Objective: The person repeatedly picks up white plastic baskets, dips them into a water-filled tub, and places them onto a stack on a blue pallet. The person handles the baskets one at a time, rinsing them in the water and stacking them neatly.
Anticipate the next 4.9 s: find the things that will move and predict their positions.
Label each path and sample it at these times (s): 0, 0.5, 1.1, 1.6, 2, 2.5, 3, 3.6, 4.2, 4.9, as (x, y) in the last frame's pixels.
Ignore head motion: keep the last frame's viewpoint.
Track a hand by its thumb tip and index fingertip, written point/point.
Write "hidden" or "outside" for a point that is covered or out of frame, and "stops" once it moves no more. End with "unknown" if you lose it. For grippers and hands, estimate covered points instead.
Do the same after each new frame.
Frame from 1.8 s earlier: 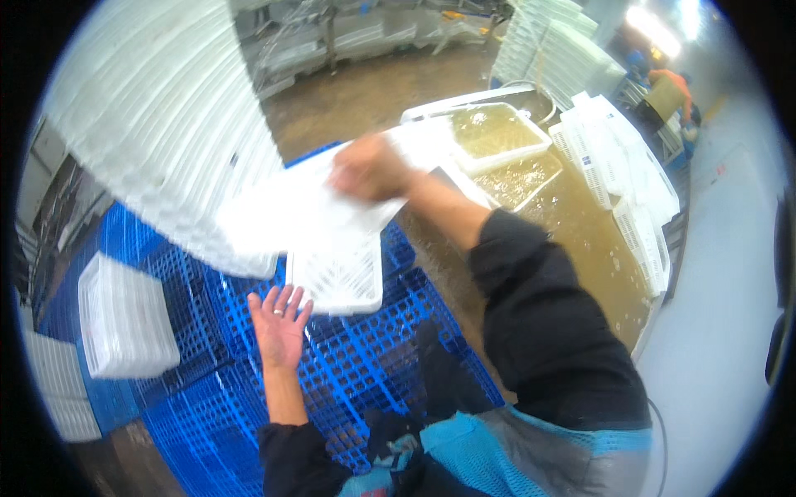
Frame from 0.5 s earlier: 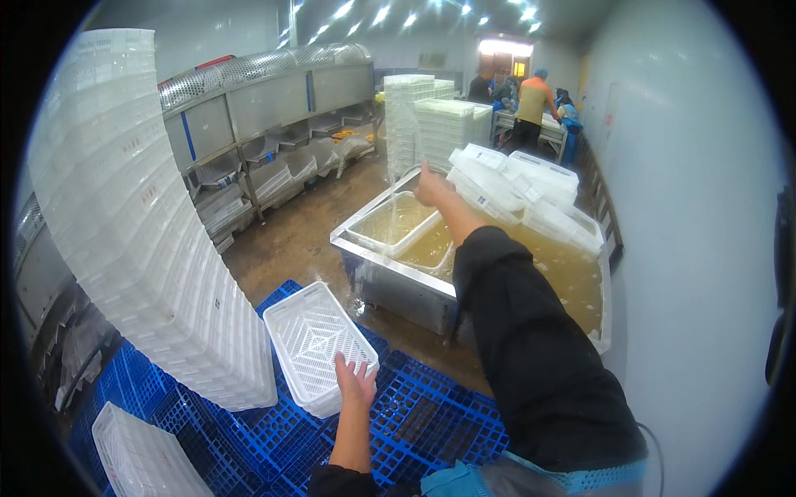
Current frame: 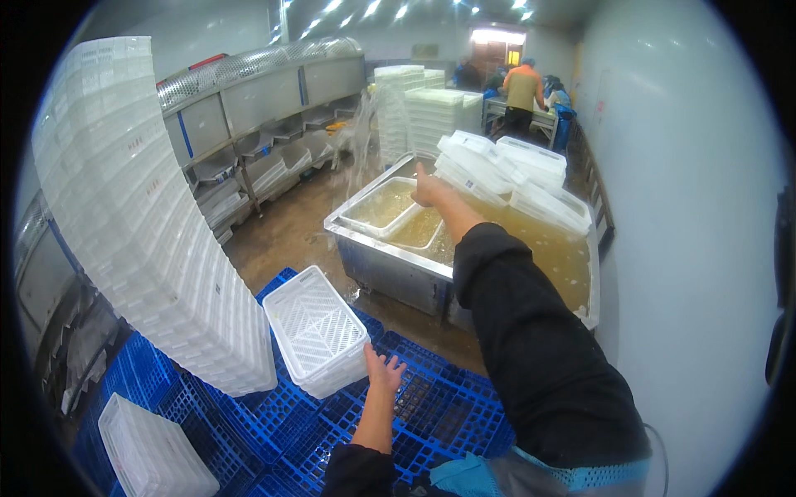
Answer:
left hand: (365, 342)/(372, 352) (308, 394)/(322, 396) unknown
right hand: (420, 190)/(420, 160) (375, 148)/(372, 124) (416, 160)/(410, 135) (382, 148)/(379, 141) (472, 147)/(467, 134) (440, 173)/(431, 146) (468, 183)/(453, 147) (449, 233)/(433, 187) (367, 254)/(346, 187) (342, 258)/(318, 199)

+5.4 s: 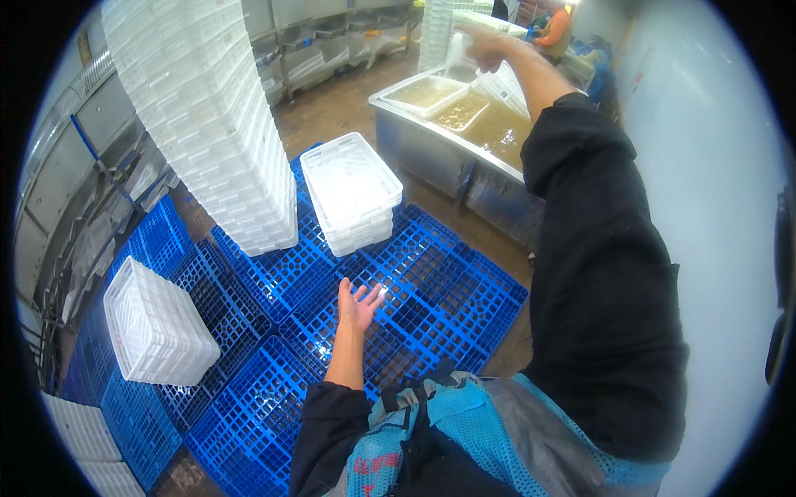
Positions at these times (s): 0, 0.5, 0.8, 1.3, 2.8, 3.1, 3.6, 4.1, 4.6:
left hand: (346, 278)/(350, 285) (347, 276)/(350, 284) (351, 272)/(354, 280) (366, 256)/(368, 266) (369, 245)/(371, 256) (370, 246)/(372, 257) unknown
right hand: (475, 52)/(458, 26) (487, 54)/(472, 26) (503, 53)/(487, 27) (540, 60)/(524, 34) (559, 63)/(546, 38) (563, 64)/(550, 40) (567, 69)/(558, 44) (567, 83)/(560, 61) (573, 103)/(567, 87)

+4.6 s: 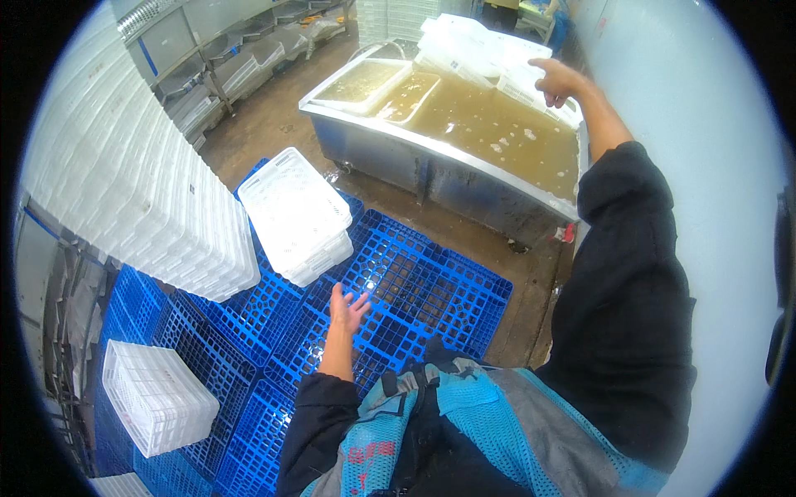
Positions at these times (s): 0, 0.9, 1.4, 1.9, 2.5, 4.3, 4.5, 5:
white perforated plastic basket: (362, 84) (362, 84) (357, 84) (365, 92) (359, 62) (268, 149) (272, 193) (283, 201)
left hand: (337, 286)/(338, 293) (299, 303)/(302, 309) (335, 320)/(342, 326) (332, 308)/(340, 314) (311, 266)/(318, 270) (246, 254)/(259, 257) (249, 263)/(265, 271) (279, 255)/(272, 269)
right hand: (544, 86)/(532, 62) (387, 111)/(394, 111) (347, 111)/(355, 114) (365, 124)/(372, 126) (366, 45)/(376, 47) (278, 102)/(286, 95) (311, 175)/(316, 166) (339, 211)/(337, 204)

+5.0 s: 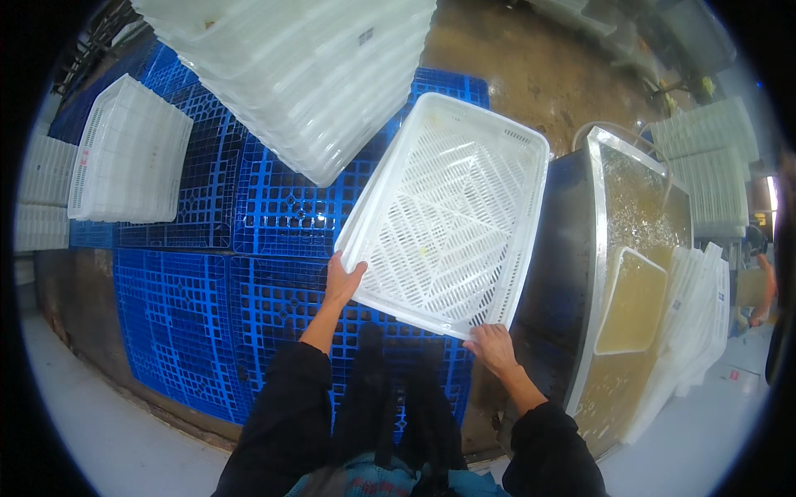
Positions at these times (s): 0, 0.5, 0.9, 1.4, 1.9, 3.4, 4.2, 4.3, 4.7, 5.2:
white perforated plastic basket: (460, 206) (460, 206) (460, 206) (460, 206) (439, 209) (638, 294) stops
white perforated plastic basket: (448, 217) (462, 215) (589, 263) (687, 355) (650, 408) (634, 426) (635, 434) (635, 433) (634, 433) (626, 431)
white perforated plastic basket: hidden hidden hidden hidden hidden (622, 216) (564, 234) (573, 222) (616, 184) (569, 224)
left hand: (362, 264)/(339, 252) (358, 269)/(357, 252) (460, 307)/(464, 295) (610, 364)/(612, 366) (458, 324)/(451, 304) (778, 240)/(743, 232) (544, 198)/(552, 198) (602, 166)/(599, 174) (686, 134)/(678, 148) (603, 164)/(601, 169)
right hand: (469, 343)/(478, 332) (502, 311)/(506, 312) (621, 366)/(643, 348) (694, 411)/(703, 419) (696, 459)/(690, 456) (650, 467)/(636, 473) (654, 458)/(642, 464) stops

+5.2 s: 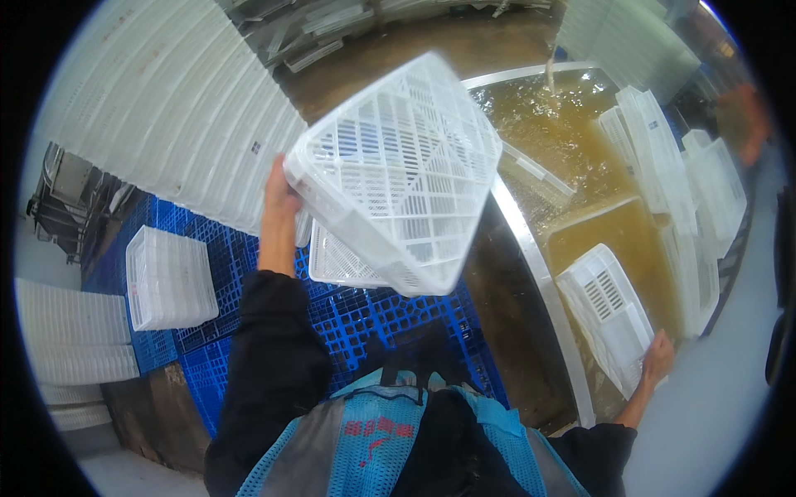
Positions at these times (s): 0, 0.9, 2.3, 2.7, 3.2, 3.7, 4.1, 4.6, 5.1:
white perforated plastic basket: (607, 317) (599, 321) (568, 314) (567, 317) (567, 316) (626, 291) (641, 247) (423, 94) (287, 133)
white perforated plastic basket: (396, 174) (344, 228) (353, 221) stops
left hand: (284, 154)/(299, 151) (383, 302)/(376, 297) (348, 289)/(349, 285) (339, 288)/(344, 285) (337, 286)/(341, 283) (342, 292)/(345, 298) (350, 295)/(355, 297) (324, 286)/(331, 287) (267, 239)/(284, 235)
right hand: (663, 330)/(656, 344) (643, 340)/(642, 359) (576, 345)/(592, 350) (570, 351)/(587, 354) (567, 358)/(582, 358) (680, 304)/(689, 324) (737, 245)/(741, 273) (471, 60)/(503, 20) (326, 141)/(339, 113)

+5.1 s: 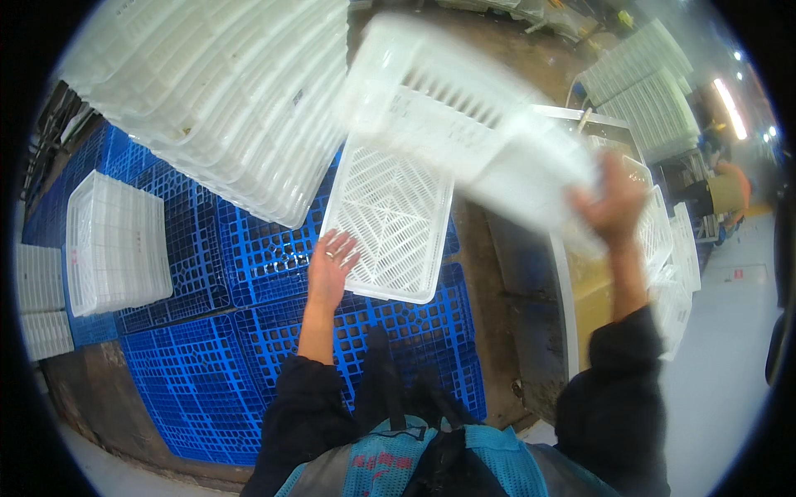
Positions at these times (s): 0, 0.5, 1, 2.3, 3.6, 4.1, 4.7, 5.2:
white perforated plastic basket: (473, 124) (383, 231) (386, 227) (447, 225) (391, 207) (400, 219) (394, 216) (370, 207)
left hand: (319, 241)/(333, 234) (287, 279)/(307, 276) (315, 293)/(311, 271) (353, 277)/(358, 253) (314, 265)/(312, 252) (322, 274)/(320, 262) (314, 279)/(307, 267) (292, 306)/(294, 311)
right hand: (564, 186)/(590, 164) (392, 333)/(398, 317) (441, 289)/(455, 280) (501, 313)/(499, 314) (442, 274)/(447, 272) (449, 288)/(450, 284) (444, 282)/(447, 281) (558, 273)/(563, 269)

